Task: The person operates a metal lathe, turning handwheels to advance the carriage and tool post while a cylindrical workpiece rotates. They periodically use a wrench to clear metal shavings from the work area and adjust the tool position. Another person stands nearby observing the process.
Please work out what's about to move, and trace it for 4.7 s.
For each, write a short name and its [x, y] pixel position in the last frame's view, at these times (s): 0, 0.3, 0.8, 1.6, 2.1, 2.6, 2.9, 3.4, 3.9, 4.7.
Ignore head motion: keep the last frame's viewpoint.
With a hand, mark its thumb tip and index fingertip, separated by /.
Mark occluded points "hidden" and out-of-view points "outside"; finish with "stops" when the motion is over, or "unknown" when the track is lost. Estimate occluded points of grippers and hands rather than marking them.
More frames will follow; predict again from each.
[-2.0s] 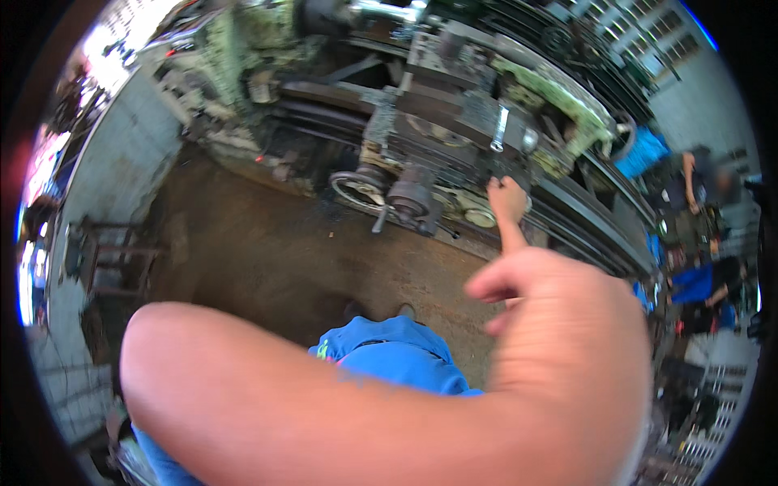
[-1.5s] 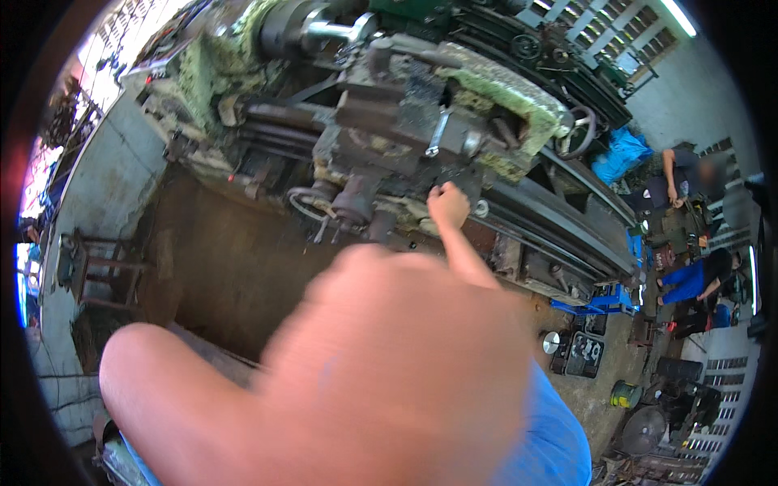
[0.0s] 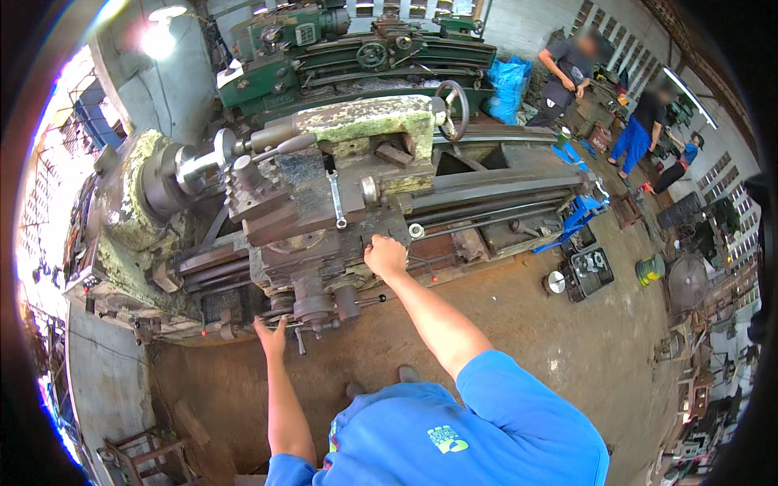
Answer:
left hand: [285, 319]/[256, 316] [298, 309]/[259, 316] [297, 305]/[257, 319] [296, 306]/[256, 320] [294, 306]/[256, 320] [317, 374]/[309, 370] [349, 466]/[348, 469] [278, 316]/[265, 317] [303, 306]/[259, 314] [301, 307]/[258, 314]

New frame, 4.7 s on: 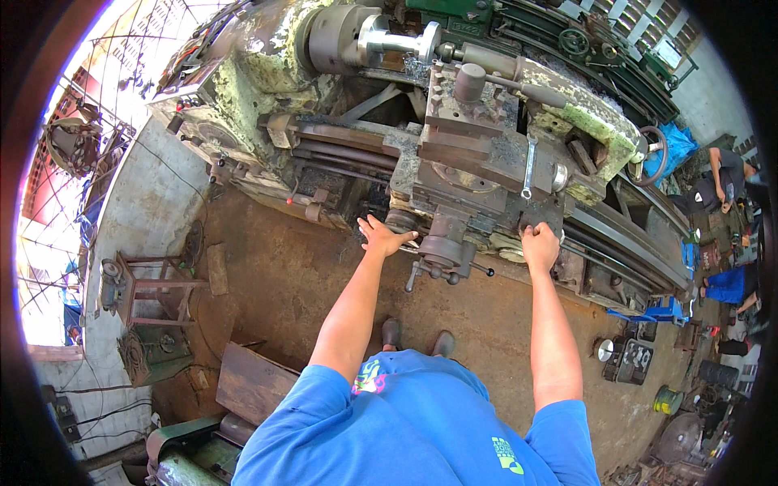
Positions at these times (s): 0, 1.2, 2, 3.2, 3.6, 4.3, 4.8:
left hand: [417, 236]/[365, 216] [415, 235]/[366, 218] [412, 238]/[365, 221] [388, 226]/[358, 234] [384, 228]/[371, 233] stops
right hand: [529, 227]/[535, 238] [532, 227]/[538, 238] [538, 237]/[540, 243] [493, 273]/[485, 277] [494, 274]/[489, 276] [508, 279]/[494, 278] [561, 267]/[560, 268]

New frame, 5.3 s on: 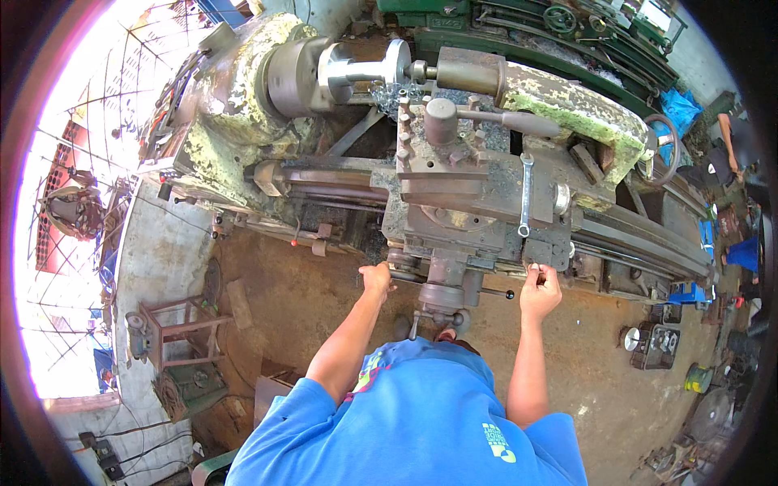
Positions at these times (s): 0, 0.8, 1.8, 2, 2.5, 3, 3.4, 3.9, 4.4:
left hand: [385, 263]/[373, 267] [385, 262]/[373, 266] [384, 262]/[375, 265] [385, 262]/[376, 265] [385, 262]/[374, 268] [378, 274]/[376, 278] [442, 311]/[443, 311] [381, 296]/[375, 300] [443, 315]/[436, 320]
right hand: [535, 266]/[538, 268] [535, 266]/[537, 269] [536, 265]/[539, 268] [536, 265]/[538, 267] [535, 266]/[538, 268] [536, 267]/[538, 269] [535, 270]/[537, 272] [546, 249]/[555, 247] [551, 227]/[551, 217]

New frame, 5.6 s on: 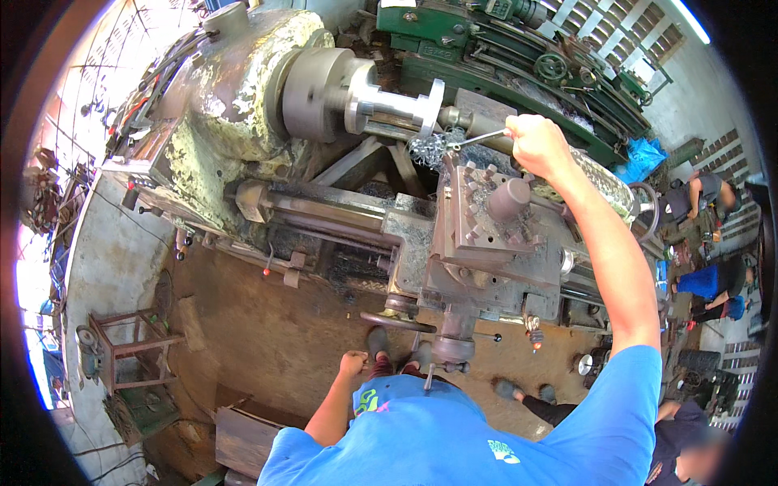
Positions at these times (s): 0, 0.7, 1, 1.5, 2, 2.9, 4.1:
silver combination wrench: [484, 137] [483, 122] [493, 130] [483, 127] [470, 132] [474, 132] [538, 256]
left hand: [365, 353]/[366, 354] [388, 311]/[357, 310] [389, 312]/[356, 311] [389, 312]/[357, 310] [390, 312]/[358, 310] [390, 313]/[357, 310] [381, 307]/[367, 314]
right hand: [517, 132]/[516, 131] [508, 123]/[506, 123] [524, 126]/[520, 125] [508, 130]/[508, 131] [492, 127]/[494, 128] [492, 127]/[492, 126] [522, 284]/[520, 287]

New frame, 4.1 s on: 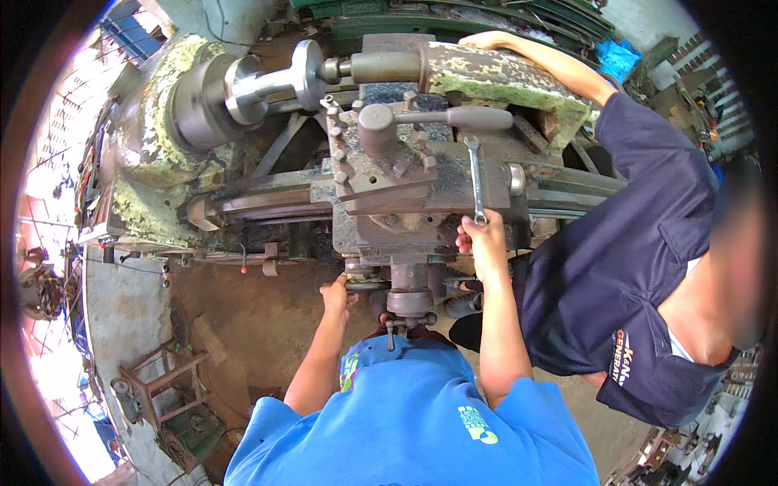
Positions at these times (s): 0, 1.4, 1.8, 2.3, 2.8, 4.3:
right hand: [468, 216]/[470, 219] [393, 308]/[423, 288] [401, 307]/[424, 290] [399, 310]/[425, 289] [395, 310]/[424, 287] [395, 310]/[425, 279]

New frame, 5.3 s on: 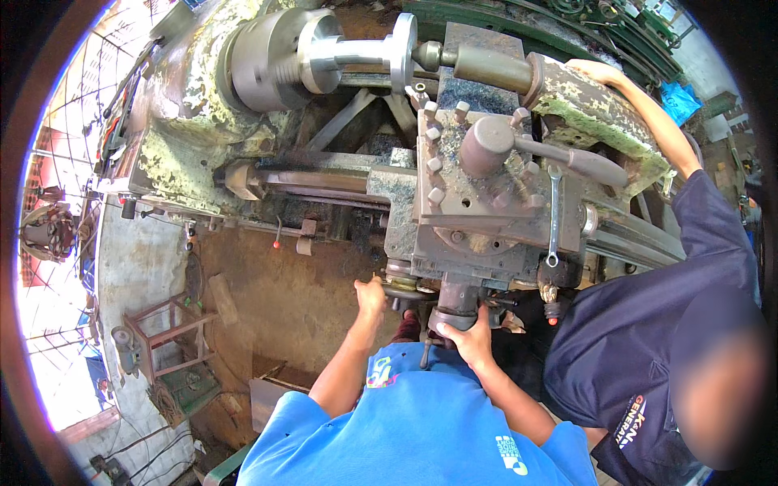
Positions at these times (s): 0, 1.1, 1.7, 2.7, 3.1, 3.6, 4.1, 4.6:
left hand: [377, 278]/[364, 280] [374, 274]/[371, 279] [380, 275]/[362, 279] [409, 286]/[360, 266] [412, 279]/[369, 262] [415, 279]/[373, 263] [412, 282]/[370, 265] [409, 280]/[366, 262]
right hand: [440, 326]/[473, 298] [478, 324]/[463, 299] [508, 295]/[502, 299] [484, 305]/[486, 303] [539, 291]/[544, 289] [551, 265]/[556, 268] [557, 262]/[562, 268] [557, 264]/[564, 267]

